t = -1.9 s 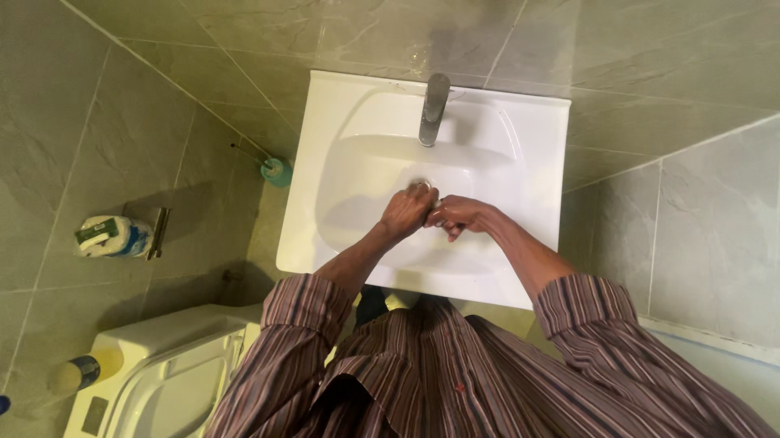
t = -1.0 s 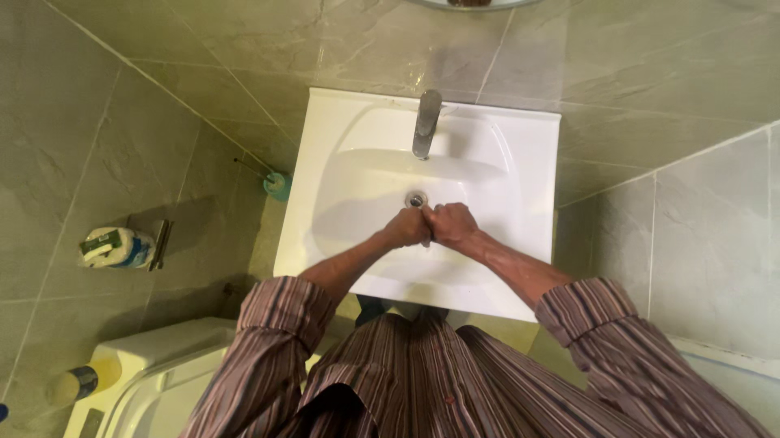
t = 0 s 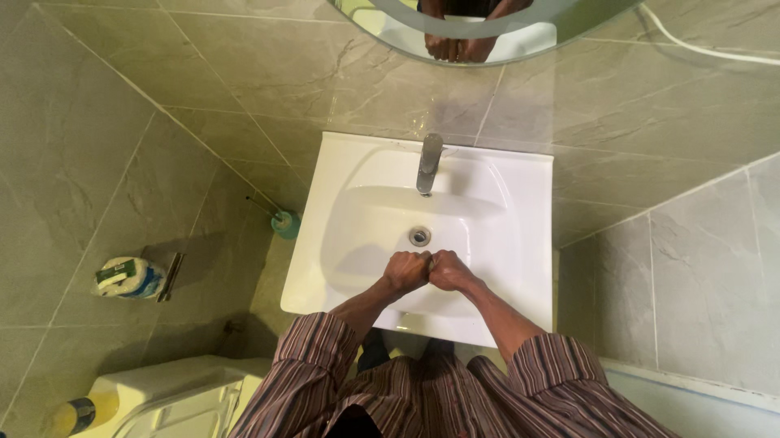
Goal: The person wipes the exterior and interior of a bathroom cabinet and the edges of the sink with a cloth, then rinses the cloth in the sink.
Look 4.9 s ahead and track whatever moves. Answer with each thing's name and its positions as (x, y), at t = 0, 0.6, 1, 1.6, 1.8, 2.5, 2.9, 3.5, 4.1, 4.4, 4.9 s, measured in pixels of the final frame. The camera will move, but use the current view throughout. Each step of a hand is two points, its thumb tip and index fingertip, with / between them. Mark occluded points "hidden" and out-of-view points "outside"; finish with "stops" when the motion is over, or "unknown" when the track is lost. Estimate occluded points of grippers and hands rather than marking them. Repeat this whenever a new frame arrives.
small white cloth: hidden (429, 260) (436, 260) (444, 285) (441, 268) (443, 233) (422, 222) (422, 189) (417, 158) (420, 182) (419, 165)
left hand: (427, 268)/(420, 264) (422, 265)/(422, 253) (431, 261)/(439, 260) (447, 278)/(442, 245) (443, 271)/(435, 241) (398, 232)/(403, 226) (431, 241)/(410, 224) (406, 199)/(398, 184) (408, 197)/(411, 176) (398, 186)/(399, 173) (409, 146)/(403, 130)
right hand: (435, 276)/(435, 273) (437, 259)/(438, 267) (458, 247)/(450, 237) (454, 285)/(447, 270) (451, 265)/(449, 248) (439, 211)/(440, 219) (428, 228)/(427, 218) (442, 164)/(446, 166) (415, 182)/(420, 159) (429, 190)/(443, 181) (428, 160)/(435, 147)

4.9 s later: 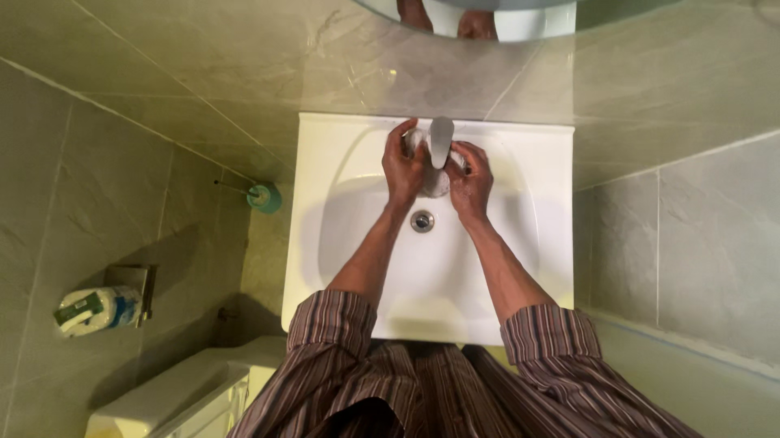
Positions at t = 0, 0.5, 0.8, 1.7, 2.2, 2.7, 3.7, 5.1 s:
small white cloth: (433, 170) (411, 237) (377, 194) (395, 126) (362, 160) (486, 175) (550, 141) (447, 189)
left hand: (418, 146)/(410, 126) (386, 222)/(388, 200) (370, 188)/(364, 172) (411, 155)/(406, 137) (403, 175)/(400, 166) (495, 200)/(490, 175) (418, 228)/(421, 219) (350, 232)/(347, 220)
right hand: (444, 163)/(453, 148) (436, 234)/(439, 219) (388, 222)/(391, 204) (392, 241)/(390, 236) (422, 245)/(418, 241) (500, 176)/(504, 168) (562, 148)/(579, 133) (436, 192)/(441, 185)

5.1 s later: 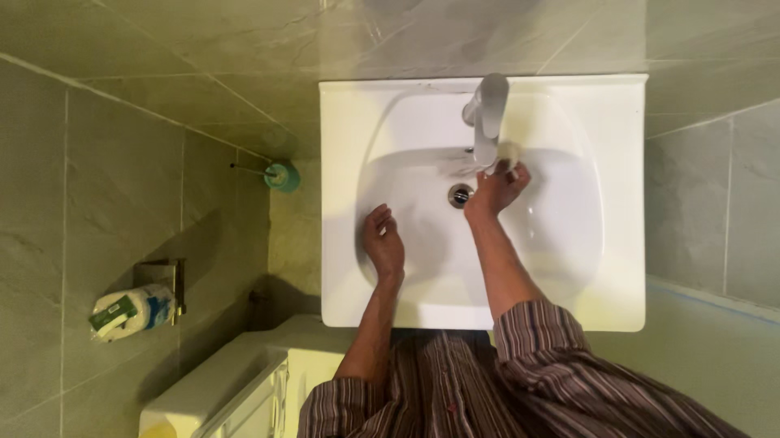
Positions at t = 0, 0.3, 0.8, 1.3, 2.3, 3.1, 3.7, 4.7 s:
small white cloth: (494, 163) (383, 175) (464, 176) (375, 241) (398, 249) (413, 270) (507, 289) (515, 254)
left hand: (389, 221)/(384, 208) (365, 212)/(356, 203) (376, 214)/(374, 206) (326, 233)/(322, 222) (403, 291)/(400, 279) (396, 286)/(390, 273) (469, 283)/(468, 272) (384, 325)/(379, 313)
right hand: (481, 167)/(486, 159) (402, 185)/(403, 172) (449, 182)/(447, 179) (393, 243)/(385, 233) (426, 261)/(413, 246) (437, 276)/(423, 268) (482, 306)/(484, 306) (490, 264)/(487, 258)

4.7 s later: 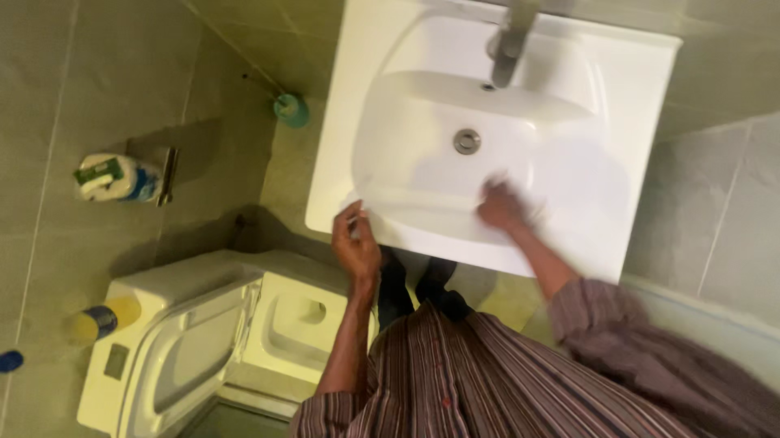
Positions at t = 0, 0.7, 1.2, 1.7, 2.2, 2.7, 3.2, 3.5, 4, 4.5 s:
small white cloth: (506, 195) (547, 220) (308, 197) (364, 0) (394, 66) (534, 147) (475, 172) (536, 222) (630, 42) (670, 82)
left hand: (363, 213)/(361, 203) (300, 216)/(293, 210) (268, 220)/(267, 210) (272, 178)/(268, 168) (321, 109)/(321, 100) (379, 143)/(379, 135) (395, 187)/(392, 178) (441, 184)/(440, 175) (491, 197)/(488, 188) (492, 206)/(490, 195)
right hand: (479, 199)/(478, 195) (529, 256)/(518, 236) (330, 204)/(302, 190) (391, 50)/(367, 15) (390, 99)/(395, 71) (520, 150)/(518, 131) (487, 197)/(463, 183) (542, 251)/(517, 235) (614, 87)/(601, 68) (644, 125)/(622, 108)

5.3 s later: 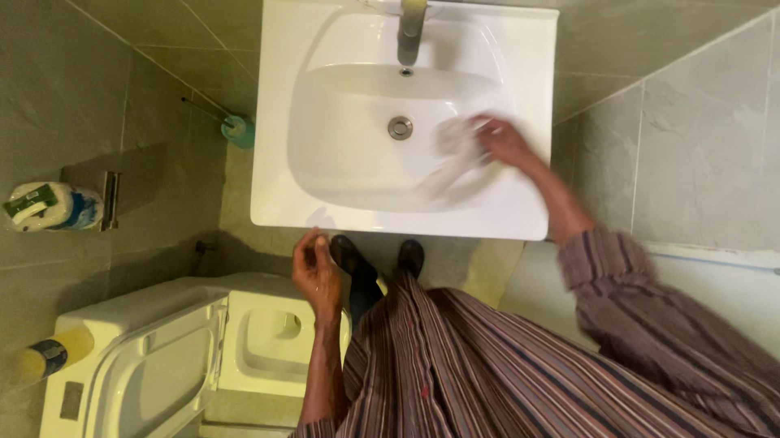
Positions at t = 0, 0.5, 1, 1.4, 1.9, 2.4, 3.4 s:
small white cloth: (457, 153) (431, 191) (407, 116) (450, 161) (293, 224) (419, 191) (189, 62)
left hand: (323, 240)/(319, 230) (328, 214)/(327, 205) (310, 186)/(309, 179) (259, 191)/(259, 185) (226, 236)/(221, 231) (204, 184)/(202, 175) (173, 36)/(187, 43)
right hand: (482, 138)/(474, 126) (437, 200)/(441, 190) (407, 129)/(411, 97) (448, 178)/(441, 171) (311, 235)/(285, 226) (402, 210)/(431, 180) (184, 58)/(209, 44)

